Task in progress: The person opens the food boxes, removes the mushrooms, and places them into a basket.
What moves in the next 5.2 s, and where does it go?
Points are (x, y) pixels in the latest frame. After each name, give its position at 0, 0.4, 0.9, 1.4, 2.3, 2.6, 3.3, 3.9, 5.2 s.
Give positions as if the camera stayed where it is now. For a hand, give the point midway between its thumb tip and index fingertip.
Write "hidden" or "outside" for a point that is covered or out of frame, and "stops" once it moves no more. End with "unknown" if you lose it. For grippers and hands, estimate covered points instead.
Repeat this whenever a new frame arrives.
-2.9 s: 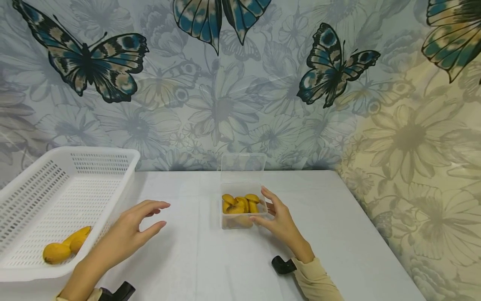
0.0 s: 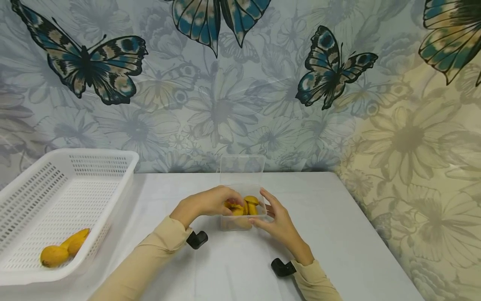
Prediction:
yellow mushroom: (236, 208) (236, 209) (236, 209) (240, 206) (242, 202) (240, 197) (221, 183) (196, 183) (136, 183)
left hand: (245, 213) (245, 216) (245, 215) (246, 207) (247, 205) (244, 199) (227, 187) (202, 187) (138, 189)

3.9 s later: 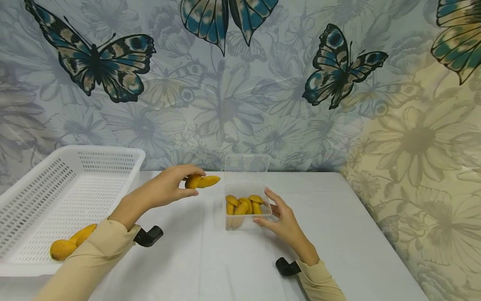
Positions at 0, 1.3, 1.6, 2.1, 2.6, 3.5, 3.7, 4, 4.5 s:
yellow mushroom: (202, 181) (144, 180) (134, 181) (118, 180) (111, 186) (97, 202) (96, 207) (92, 217) (92, 217)
left hand: (207, 186) (145, 186) (134, 187) (119, 186) (113, 191) (100, 206) (101, 210) (102, 212) (105, 204)

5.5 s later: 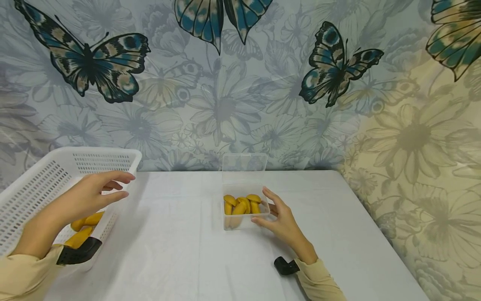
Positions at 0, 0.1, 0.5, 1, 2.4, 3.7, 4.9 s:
left hand: (138, 188) (141, 187) (158, 185) (184, 187) (243, 193) (254, 201) (256, 207)

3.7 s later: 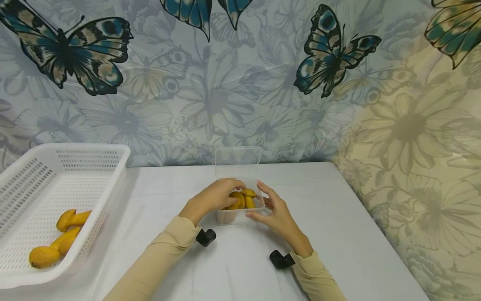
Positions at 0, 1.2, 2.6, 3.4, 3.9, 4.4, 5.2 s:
yellow mushroom: (234, 201) (238, 199) (223, 200) (212, 192) (195, 190) (175, 191) (137, 185)
left hand: (248, 196) (251, 202) (232, 200) (217, 190) (200, 188) (179, 189) (140, 183)

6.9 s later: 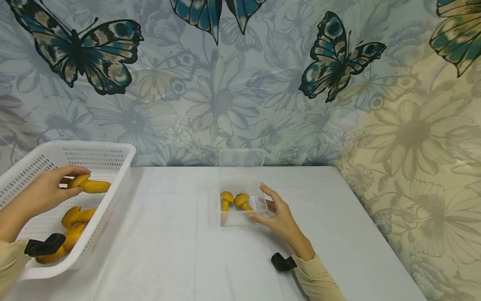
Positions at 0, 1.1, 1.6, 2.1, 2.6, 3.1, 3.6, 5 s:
yellow mushroom: (89, 185) (96, 194) stops
left hand: (91, 182) (99, 187) (109, 178) (138, 172) (168, 176) (191, 182) (215, 187) (251, 196)

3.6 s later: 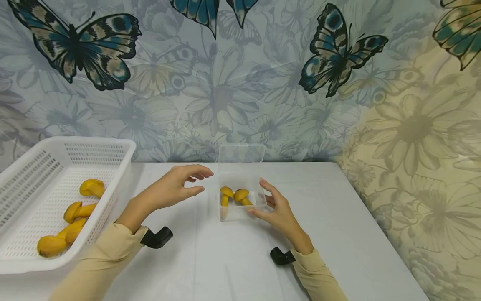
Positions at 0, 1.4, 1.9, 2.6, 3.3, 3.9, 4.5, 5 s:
left hand: (214, 183) (250, 192) (254, 194) (254, 197) (255, 200) (255, 200) (252, 193) (245, 192)

